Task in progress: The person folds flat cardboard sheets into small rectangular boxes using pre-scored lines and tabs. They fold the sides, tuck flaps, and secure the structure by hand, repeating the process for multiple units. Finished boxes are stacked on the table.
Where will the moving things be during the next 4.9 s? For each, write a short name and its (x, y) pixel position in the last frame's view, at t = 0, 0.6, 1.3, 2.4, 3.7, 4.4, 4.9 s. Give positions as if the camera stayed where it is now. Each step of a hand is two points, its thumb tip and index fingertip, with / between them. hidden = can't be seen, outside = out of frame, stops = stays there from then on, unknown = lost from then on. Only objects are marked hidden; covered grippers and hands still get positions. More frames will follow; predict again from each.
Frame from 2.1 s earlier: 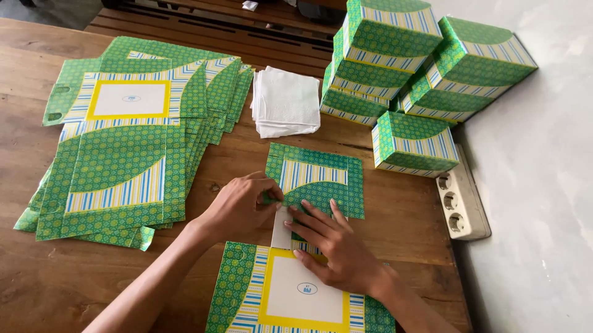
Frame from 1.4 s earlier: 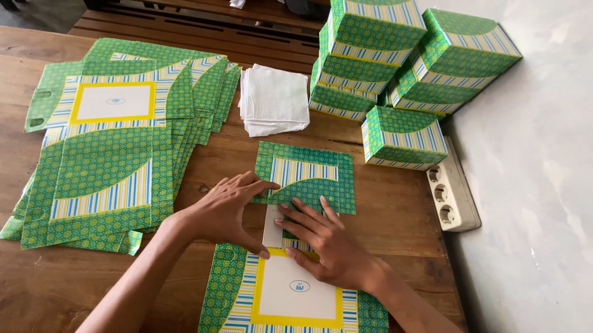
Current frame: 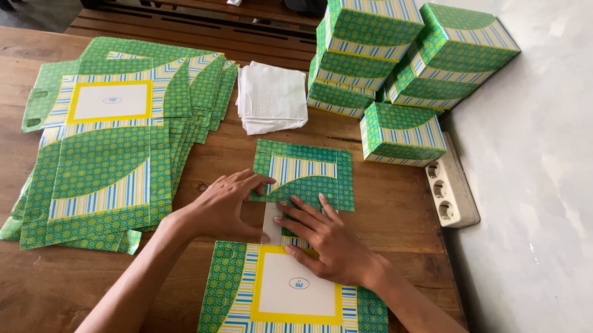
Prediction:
green patterned cardboard box blank: (296, 250) (301, 245) (305, 246) (311, 141) (300, 242) (303, 231) (292, 239)
left hand: (268, 242)/(274, 184) (272, 215)/(271, 194) (282, 218)/(257, 211) (237, 188)/(226, 190) (288, 250)/(277, 241) (296, 263)/(326, 225) (320, 281)/(318, 216)
right hand: (288, 249)/(275, 219) (334, 233)/(304, 229) (348, 214)/(365, 222) (388, 189)/(386, 180) (348, 244)/(374, 251) (370, 195)/(365, 196) (362, 203)/(361, 192)

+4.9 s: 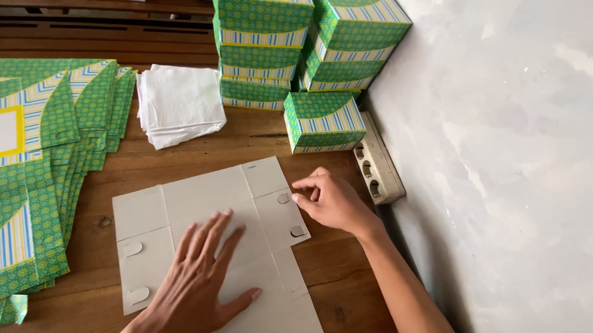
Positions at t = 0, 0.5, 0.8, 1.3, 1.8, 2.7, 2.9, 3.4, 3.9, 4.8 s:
green patterned cardboard box blank: (222, 254) (221, 251) (220, 247) (206, 252) (197, 267) (197, 274) (196, 274) (196, 273) (202, 267) (205, 267)
left hand: (260, 291)/(245, 225) (254, 297)/(243, 220) (258, 297)/(243, 220) (223, 248)/(202, 199) (211, 258)/(169, 203) (214, 267)/(166, 214) (213, 267)/(173, 212) (216, 265)/(174, 208) (239, 270)/(231, 222) (229, 279)/(227, 203)
right hand: (294, 199)/(292, 188) (299, 209)/(300, 197) (298, 210)/(296, 196) (287, 221)/(282, 208) (282, 218)/(276, 203) (273, 226)/(273, 224) (267, 233)/(278, 226) (261, 219)/(264, 221) (266, 209)/(268, 212) (245, 284)/(221, 218)

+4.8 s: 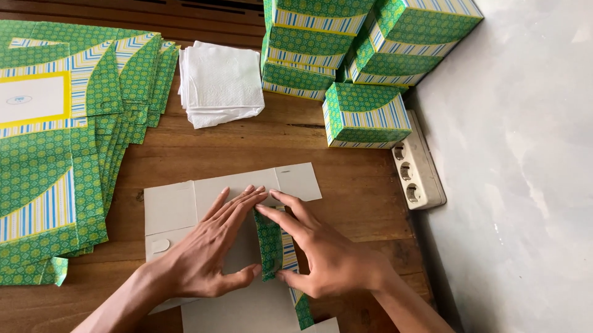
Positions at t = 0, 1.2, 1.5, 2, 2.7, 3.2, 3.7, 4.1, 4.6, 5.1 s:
green patterned cardboard box blank: (239, 254) (249, 258) (248, 257) (251, 257) (249, 256) (248, 257) (249, 255) (253, 259) stops
left hand: (262, 269)/(265, 193) (270, 284)/(287, 239) (266, 279)/(289, 237) (280, 280)/(283, 229) (280, 279)/(282, 229) (279, 279)/(280, 228) (277, 277)/(282, 227) (277, 257)/(271, 229) (272, 274)/(278, 227) (270, 295)/(278, 231)
right hand: (276, 277)/(257, 207) (295, 216)/(283, 192) (289, 217)/(277, 193) (288, 237)/(275, 190) (293, 270)/(274, 183) (289, 238)/(276, 185) (290, 223)/(275, 186) (285, 251)/(276, 186) (292, 285)/(275, 182) (291, 231)/(276, 187)

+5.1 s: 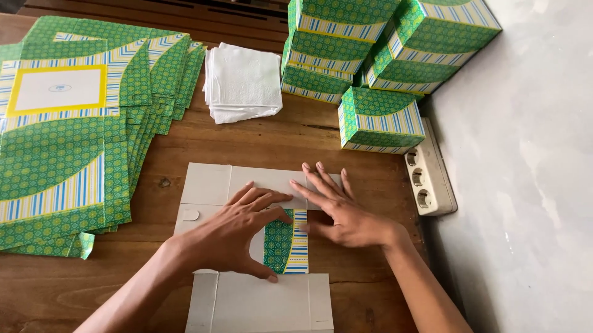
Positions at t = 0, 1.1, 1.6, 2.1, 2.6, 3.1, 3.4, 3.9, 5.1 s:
green patterned cardboard box blank: (261, 252) (259, 254) (257, 255) (260, 258) (266, 253) (269, 251) (277, 252) (272, 251) (282, 256)
left hand: (277, 286)/(288, 225) (204, 237)/(173, 199) (239, 215)/(211, 167) (225, 196)/(213, 168) (223, 185)/(194, 196) (229, 202)/(208, 209) (234, 241)/(229, 207) (208, 199)/(207, 178) (262, 281)/(284, 200)
right hand: (301, 226)/(289, 183) (300, 231)/(287, 187) (292, 245)/(246, 222) (290, 243)/(253, 217) (293, 239)/(270, 209) (293, 238)/(271, 207) (292, 238)/(270, 207) (294, 240)/(270, 208) (279, 228)/(277, 195)

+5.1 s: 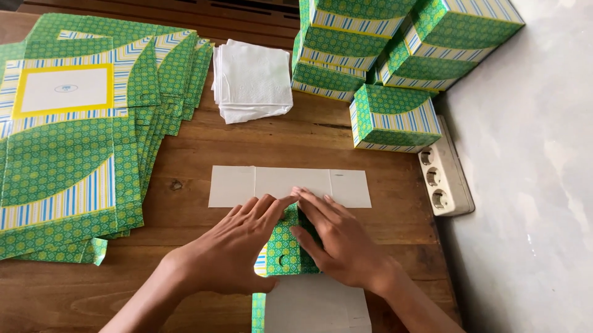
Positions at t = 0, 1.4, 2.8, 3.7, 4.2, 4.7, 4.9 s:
green patterned cardboard box blank: (296, 257) (292, 237) (292, 246) stops
left hand: (277, 284)/(297, 200) (260, 267)/(274, 184) (260, 280)/(277, 188) (254, 209)/(271, 172) (263, 228)/(272, 183) (266, 261)/(278, 173) (269, 226)/(273, 196)
right hand: (293, 229)/(290, 195) (291, 238)/(285, 199) stops

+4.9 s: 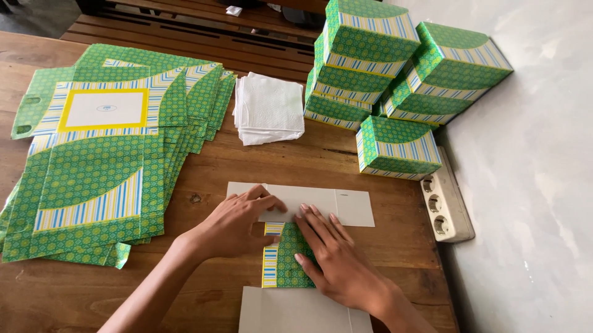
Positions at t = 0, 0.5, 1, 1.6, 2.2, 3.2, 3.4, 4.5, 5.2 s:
green patterned cardboard box blank: (298, 262) (301, 269) (314, 252) (374, 246) (321, 223) (290, 247) (287, 252) stops
left hand: (277, 242)/(282, 214) (280, 237)/(279, 228) (283, 208)/(274, 168) (269, 181)/(320, 188) (234, 164)/(262, 149) (227, 195)/(195, 144) (285, 236)/(280, 199) (313, 274)/(317, 217) (312, 278)/(315, 219)
right hand: (297, 256)/(295, 216) (293, 252)/(303, 217) (309, 245)/(322, 250) (382, 202)/(356, 190) (346, 197)/(326, 192) (358, 216)/(378, 229) (353, 228)/(361, 239) (332, 217)/(323, 190) (329, 274)/(324, 186)

